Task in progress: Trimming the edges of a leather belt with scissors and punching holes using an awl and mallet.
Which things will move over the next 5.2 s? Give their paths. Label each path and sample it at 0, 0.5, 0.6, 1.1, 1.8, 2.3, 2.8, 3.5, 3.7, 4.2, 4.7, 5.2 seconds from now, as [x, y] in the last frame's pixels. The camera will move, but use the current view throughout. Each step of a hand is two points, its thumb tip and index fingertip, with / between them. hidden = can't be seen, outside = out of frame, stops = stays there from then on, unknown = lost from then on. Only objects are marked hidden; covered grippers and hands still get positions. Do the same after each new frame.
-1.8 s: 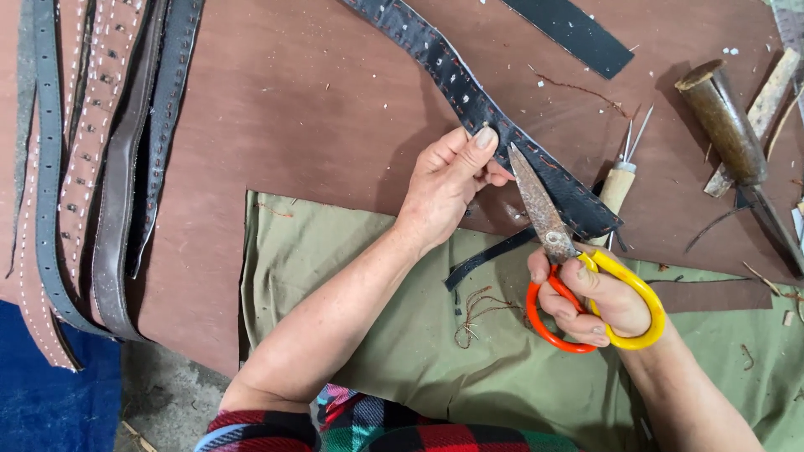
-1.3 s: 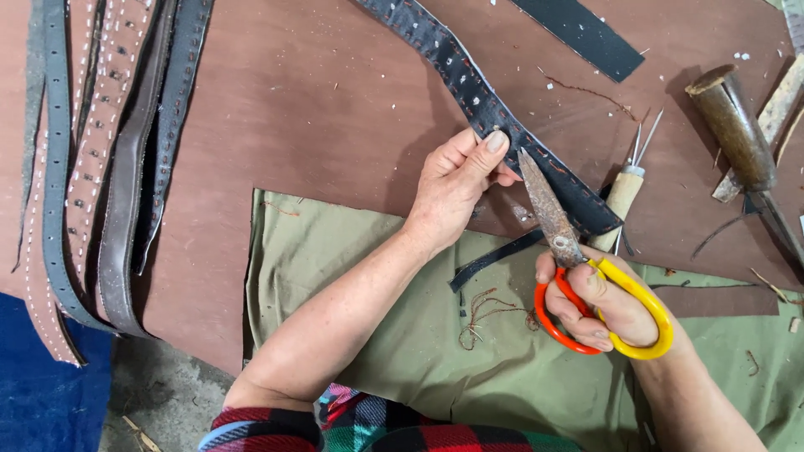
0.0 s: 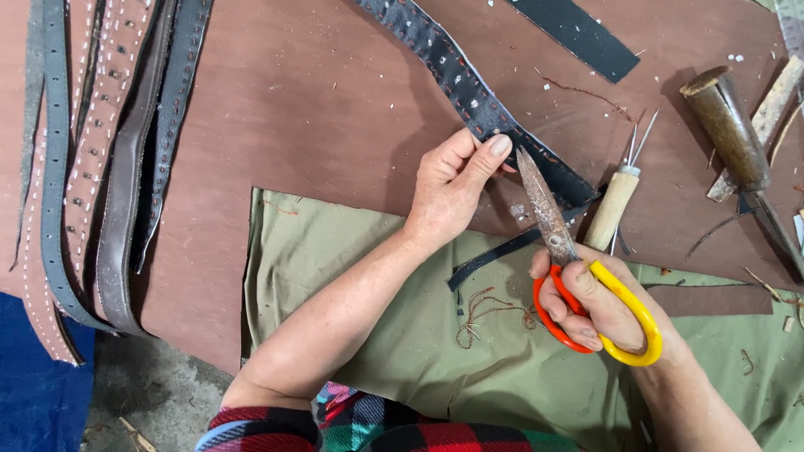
black stitched leather belt: [475, 100] [492, 106] [493, 106] [478, 100] [465, 99] [481, 98] [484, 103] [466, 97] [468, 99] [462, 97] stops
left hand: [503, 144]/[503, 165] [509, 146]/[508, 170] [508, 145]/[502, 172] [501, 141]/[507, 153] [508, 140]/[514, 147] [503, 135]/[508, 161] [503, 141]/[505, 168] [499, 139]/[509, 150] [501, 141]/[509, 152] [502, 144]/[510, 153] [502, 143]/[510, 152] [505, 150]/[512, 158]
right hand: [567, 264]/[534, 274] [567, 279]/[546, 289] [566, 280]/[548, 288] [559, 270]/[534, 273] [565, 262]/[528, 274] [558, 269]/[536, 283] [545, 282]/[543, 291] [601, 269]/[535, 278] [598, 266]/[533, 282] [620, 253]/[544, 282] [611, 264]/[536, 286] [597, 260]/[533, 286]

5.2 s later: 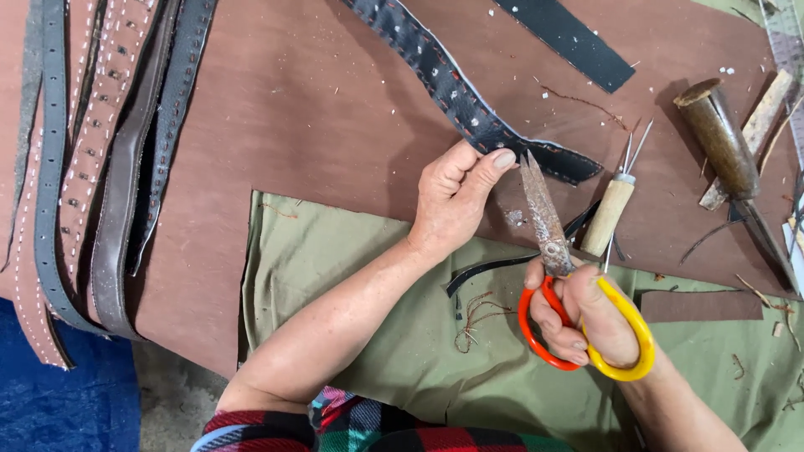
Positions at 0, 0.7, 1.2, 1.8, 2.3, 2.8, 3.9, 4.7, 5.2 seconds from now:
black stitched leather belt: [462, 104] [447, 119] [439, 123] [435, 122] [447, 116] [465, 111] [461, 107] [479, 107] [474, 102]
scissors with orange and yellow handles: [557, 257] [539, 256] [544, 260] [534, 259] [547, 258] [550, 264] [556, 257] [550, 257] [553, 251]
left hand: [505, 156]/[511, 165] [493, 150]/[496, 158] [494, 152]/[496, 152] [498, 159]/[500, 160] [494, 148]/[501, 156] [499, 147]/[497, 171] [502, 157]/[508, 166] [496, 147]/[500, 166] [505, 159]/[506, 170]
right hand: [593, 266]/[529, 292] [550, 260]/[510, 281] [580, 264]/[520, 294] [540, 271]/[507, 286] [565, 266]/[525, 293] [564, 284]/[533, 303] [588, 267]/[527, 285] [557, 275]/[532, 296] [585, 259]/[532, 284]

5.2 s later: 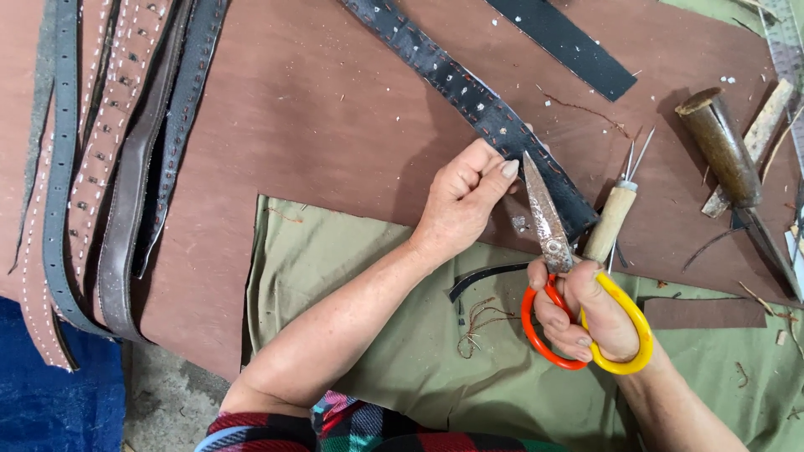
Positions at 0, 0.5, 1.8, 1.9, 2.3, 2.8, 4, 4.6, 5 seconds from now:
black stitched leather belt: [480, 107] [479, 105] [451, 113] [452, 114] [446, 113] [438, 112] [455, 112] [462, 107] [476, 107]
scissors with orange and yellow handles: [558, 255] [561, 258] [550, 257] [551, 258] [549, 260] [549, 261] [560, 259] [568, 262] [575, 268]
left hand: [510, 163]/[511, 174] [508, 164]/[492, 185] [502, 158]/[507, 166] [499, 159]/[506, 167] [505, 165]/[510, 166] [508, 169]/[518, 153] [495, 153]/[502, 182] [504, 160]/[499, 187] [509, 163]/[482, 200]
right hand: [590, 264]/[536, 288] [612, 270]/[537, 294] [592, 265]/[527, 289] [589, 266]/[526, 289] [577, 263]/[525, 293] [571, 273]/[531, 304] [607, 281]/[535, 290] [571, 287]/[548, 288] [554, 299]/[562, 287]

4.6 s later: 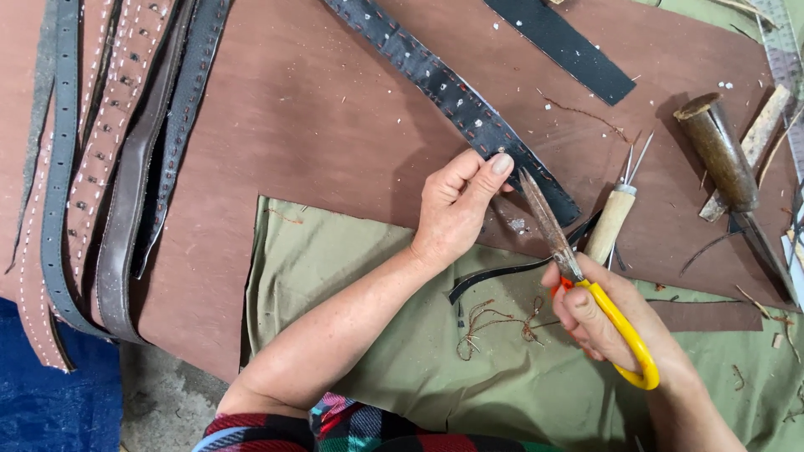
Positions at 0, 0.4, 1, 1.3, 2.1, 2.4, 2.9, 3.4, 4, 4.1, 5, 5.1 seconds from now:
black stitched leather belt: [464, 109] [478, 109] [492, 104] [490, 101] [468, 111] [471, 110] [460, 113] [463, 114] [464, 114] [464, 113] [447, 75] [459, 82]
scissors with orange and yellow handles: [568, 264] [574, 270] [568, 268] [583, 271] [572, 267] [573, 266] [570, 264] [568, 264] [568, 264] [567, 264] [581, 251] [582, 249]
left hand: [505, 161]/[500, 189] [510, 165]/[483, 202] [500, 159]/[514, 191] [501, 158]/[509, 188] [509, 169]/[513, 174] [510, 171]/[515, 173] [514, 175]/[520, 155] [504, 171]/[512, 170] [508, 167]/[522, 172] [508, 167]/[521, 171] [538, 154]/[534, 162] [541, 154]/[539, 160]
right hand: [570, 288]/[548, 289] [553, 300]/[561, 289] [581, 292]/[546, 295] [597, 297]/[555, 298] [615, 288]/[543, 295] [603, 282]/[543, 295] [608, 275]/[543, 294] [605, 268]/[541, 294] [612, 274]/[541, 296] [606, 270]/[541, 295] [623, 261]/[552, 274] [625, 256]/[553, 268]

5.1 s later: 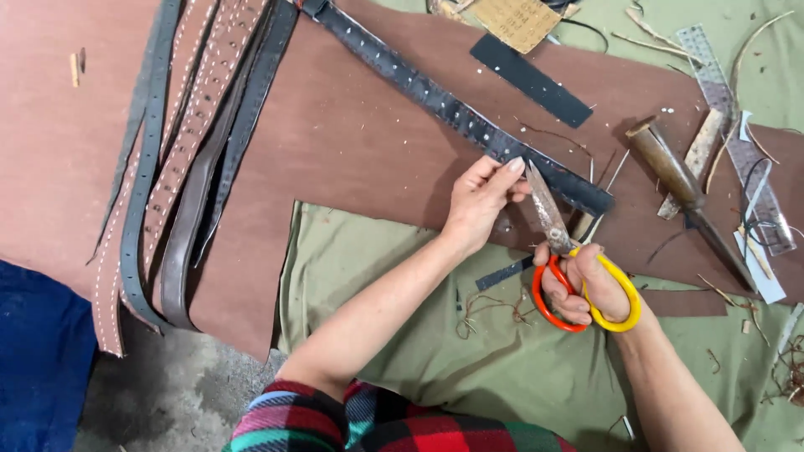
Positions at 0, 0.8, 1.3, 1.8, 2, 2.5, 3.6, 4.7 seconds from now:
black stitched leather belt: [452, 112] [476, 126] [472, 125] [471, 122] [470, 122] [468, 119] [477, 129] [484, 124]
scissors with orange and yellow handles: [560, 242] [564, 243] [565, 240] [564, 241] [564, 241] [578, 250] [568, 248] [574, 255]
left hand: [519, 164]/[519, 170] [524, 152]/[526, 160] [525, 156]/[527, 160] [523, 156]/[525, 162] [525, 154]/[528, 159] [528, 167]/[532, 173] [521, 160]/[528, 177] [523, 165]/[518, 187]
right hand: [595, 244]/[539, 262] [590, 244]/[536, 258] [591, 246]/[540, 259] [588, 244]/[538, 258] [588, 243]/[538, 258] [565, 262]/[560, 270] [586, 244]/[554, 276] [555, 271]/[571, 277]

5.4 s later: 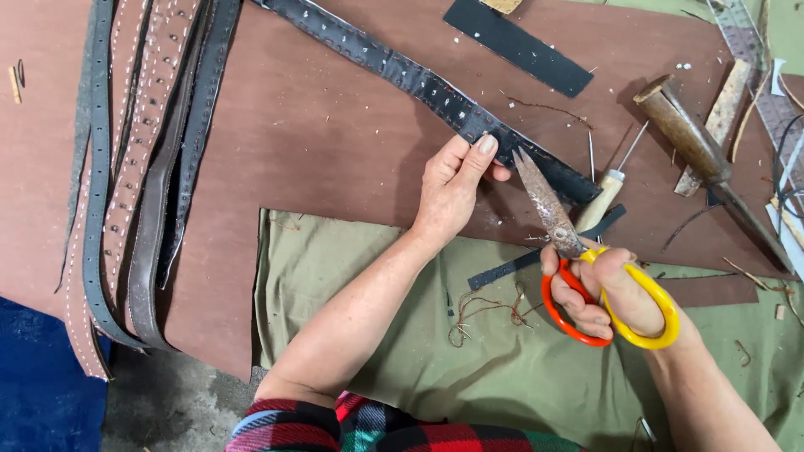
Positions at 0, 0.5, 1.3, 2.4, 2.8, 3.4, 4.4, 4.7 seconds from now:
black stitched leather belt: [442, 99] [444, 100] [448, 99] [454, 94] [455, 99] [465, 94] stops
scissors with orange and yellow handles: [567, 241] [562, 239] [563, 241] [557, 252] [547, 258] [565, 245] stops
left hand: [491, 142]/[497, 160] [493, 147]/[501, 156] [495, 146]/[496, 164] [492, 156]/[466, 178] [486, 168]/[444, 182] [509, 172]/[508, 186] [508, 177]/[531, 166] [505, 172]/[531, 160]
right hand: [599, 249]/[550, 277] [605, 247]/[542, 274] [569, 252]/[546, 275] [564, 260]/[544, 288] [545, 274]/[542, 295] [571, 258]/[546, 280] [546, 280]/[546, 290] [563, 270]/[549, 286]

